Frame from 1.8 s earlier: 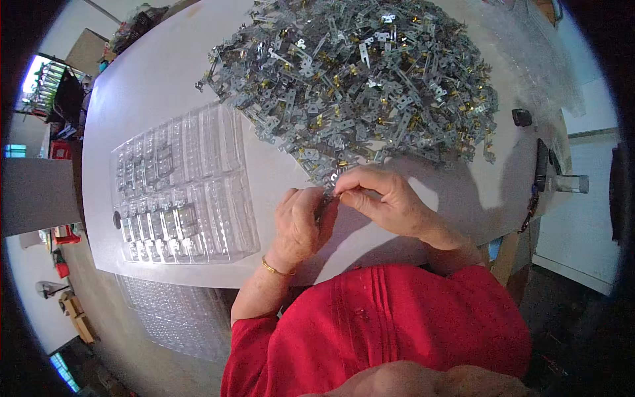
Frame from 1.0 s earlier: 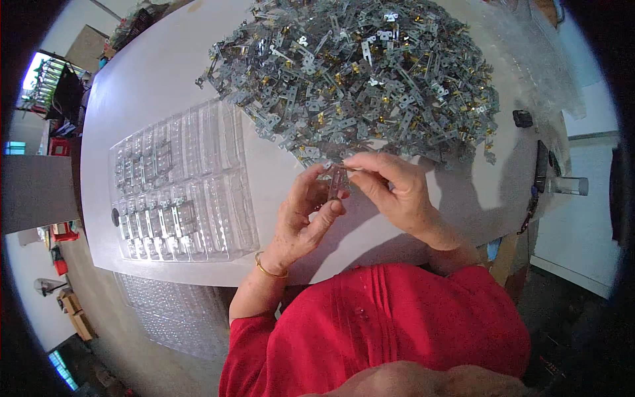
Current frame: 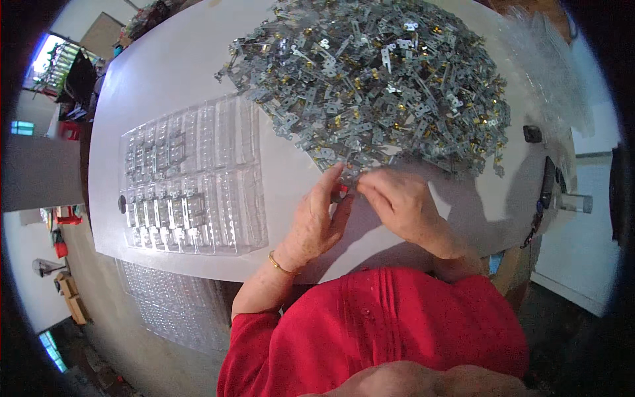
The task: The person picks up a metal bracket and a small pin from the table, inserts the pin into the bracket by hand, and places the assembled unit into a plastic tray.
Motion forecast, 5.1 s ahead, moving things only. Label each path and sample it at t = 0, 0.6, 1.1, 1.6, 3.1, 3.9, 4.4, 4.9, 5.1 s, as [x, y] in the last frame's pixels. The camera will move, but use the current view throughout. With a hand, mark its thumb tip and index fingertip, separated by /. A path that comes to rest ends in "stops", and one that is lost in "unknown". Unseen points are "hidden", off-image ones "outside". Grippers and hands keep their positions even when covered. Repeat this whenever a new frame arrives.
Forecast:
metal bracket with brass contacts: [342, 187] [362, 174] [368, 183] [263, 164] [183, 141] [188, 147] stops
thin dark metal pin: [354, 185] hidden hidden hidden [320, 230] [315, 247] [334, 281] hidden hidden
left hand: [347, 200]/[338, 164] [352, 198]/[344, 172] [364, 204]/[358, 183] [265, 195]/[253, 183] [186, 150]/[183, 153] [249, 174]/[246, 169] [350, 222]/[361, 193] [361, 215]/[367, 193] [364, 212]/[373, 190]
right hand: [365, 190]/[368, 182] [384, 174]/[381, 167] [384, 171]/[378, 165] [358, 198]/[355, 193] [330, 233]/[330, 225] [328, 246]/[327, 239] [345, 280]/[340, 277] [354, 260]/[349, 260] [366, 246]/[362, 246]

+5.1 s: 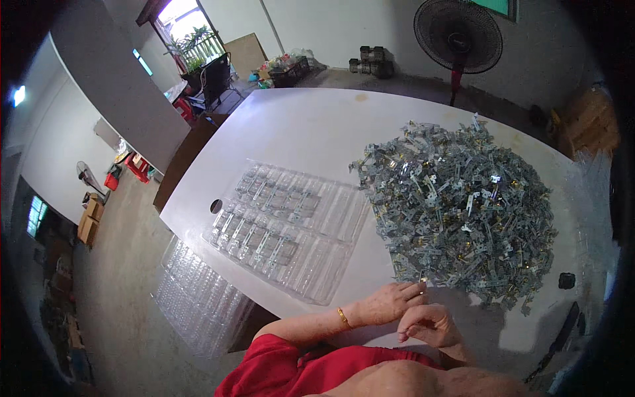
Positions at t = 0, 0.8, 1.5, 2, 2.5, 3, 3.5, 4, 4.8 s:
metal bracket with brass contacts: [423, 285] [410, 269] [402, 270] [402, 274] [393, 273] [401, 283] [406, 281] [403, 286] [403, 279]
thin dark metal pin: hidden hidden hidden hidden [422, 276] [413, 281] [416, 282] [411, 284] [415, 277]
left hand: [409, 314]/[423, 299] [409, 268]/[412, 265] [390, 250]/[406, 244] [391, 260]/[403, 258] [392, 253]/[403, 267] [400, 269]/[406, 278] [404, 281]/[403, 279] [407, 292]/[406, 281] [398, 266]/[406, 279]
right hand: [406, 331]/[403, 330] [449, 273]/[445, 270] [428, 284]/[423, 280] [410, 297]/[407, 293] [425, 286]/[423, 283] [417, 290]/[418, 286] [418, 289]/[424, 279] [419, 290]/[420, 283] [418, 286]/[419, 282]

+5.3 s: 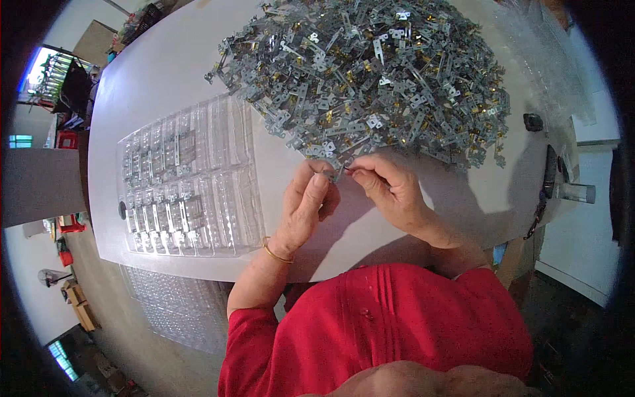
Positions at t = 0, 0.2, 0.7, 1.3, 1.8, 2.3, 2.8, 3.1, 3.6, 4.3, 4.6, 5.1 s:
metal bracket with brass contacts: [328, 181] [327, 181] [345, 184] [345, 194] [341, 182] [342, 174] [326, 178] [329, 186] [331, 176] [345, 181] [323, 181] [328, 179]
thin dark metal pin: [346, 169] [344, 167] [345, 173] [347, 179] [351, 172] [355, 165] [358, 157] [352, 166] [348, 173] [360, 165] [343, 165] [347, 169]
left hand: [321, 175]/[333, 172] [316, 169]/[334, 172] [343, 193]/[336, 175] [353, 203]/[345, 184] [330, 174]/[337, 178] [317, 173]/[339, 154] [315, 170]/[331, 166] [321, 168]/[335, 175] [326, 172]/[331, 180] [342, 187]/[343, 186] [312, 164]/[326, 177] [322, 176]/[328, 183]
right hand: [357, 176]/[354, 170] [356, 177]/[354, 172] [358, 176]/[350, 170] [357, 182]/[355, 175] [354, 198]/[355, 192] [378, 159]/[372, 149] [368, 166]/[366, 159] [360, 175]/[359, 171] [356, 181]/[358, 174] [366, 172]/[367, 165] [355, 176]/[354, 171] [359, 174]/[359, 170]

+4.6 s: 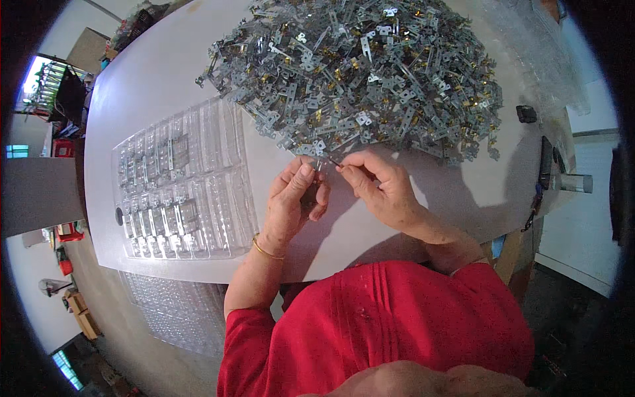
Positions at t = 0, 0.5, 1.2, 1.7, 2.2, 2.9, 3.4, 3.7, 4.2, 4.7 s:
metal bracket with brass contacts: [315, 179] [320, 177] [341, 194] [328, 180] [325, 167] [332, 174] [330, 174] [323, 171] [349, 172] [306, 175]
thin dark metal pin: [334, 163] [338, 166] hidden hidden [338, 165] [342, 168] [341, 174] [345, 169] hidden hidden
left hand: [303, 162]/[318, 175] [313, 174]/[320, 181] [349, 200]/[341, 194] [335, 186]/[329, 163] [334, 187]/[323, 152] [348, 197]/[329, 155] [346, 196]/[331, 154] [343, 191]/[332, 153] [356, 197]/[347, 175] [305, 182]/[292, 170]
right hand: [346, 173]/[345, 168] [351, 171]/[350, 166] [347, 175]/[345, 165] [351, 169]/[348, 162] [355, 170]/[353, 159] [353, 178]/[356, 172] [351, 183]/[353, 177] [361, 171]/[360, 165] [371, 159]/[366, 153] [378, 154]/[370, 147]

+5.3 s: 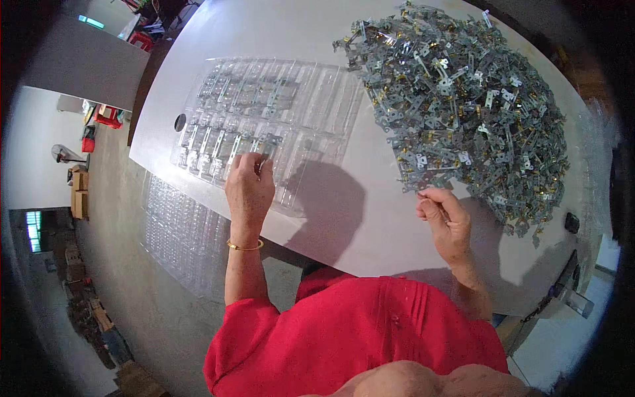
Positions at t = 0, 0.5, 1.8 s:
metal bracket with brass contacts: [263, 165] [263, 162] [282, 162]
thin dark metal pin: [418, 193] [423, 192] [446, 179]
left hand: [266, 161]/[259, 160] [272, 162]/[264, 160] [386, 126]/[386, 113]
right hand: [424, 203]/[422, 194] [429, 201]/[427, 193] [450, 192]/[445, 184]

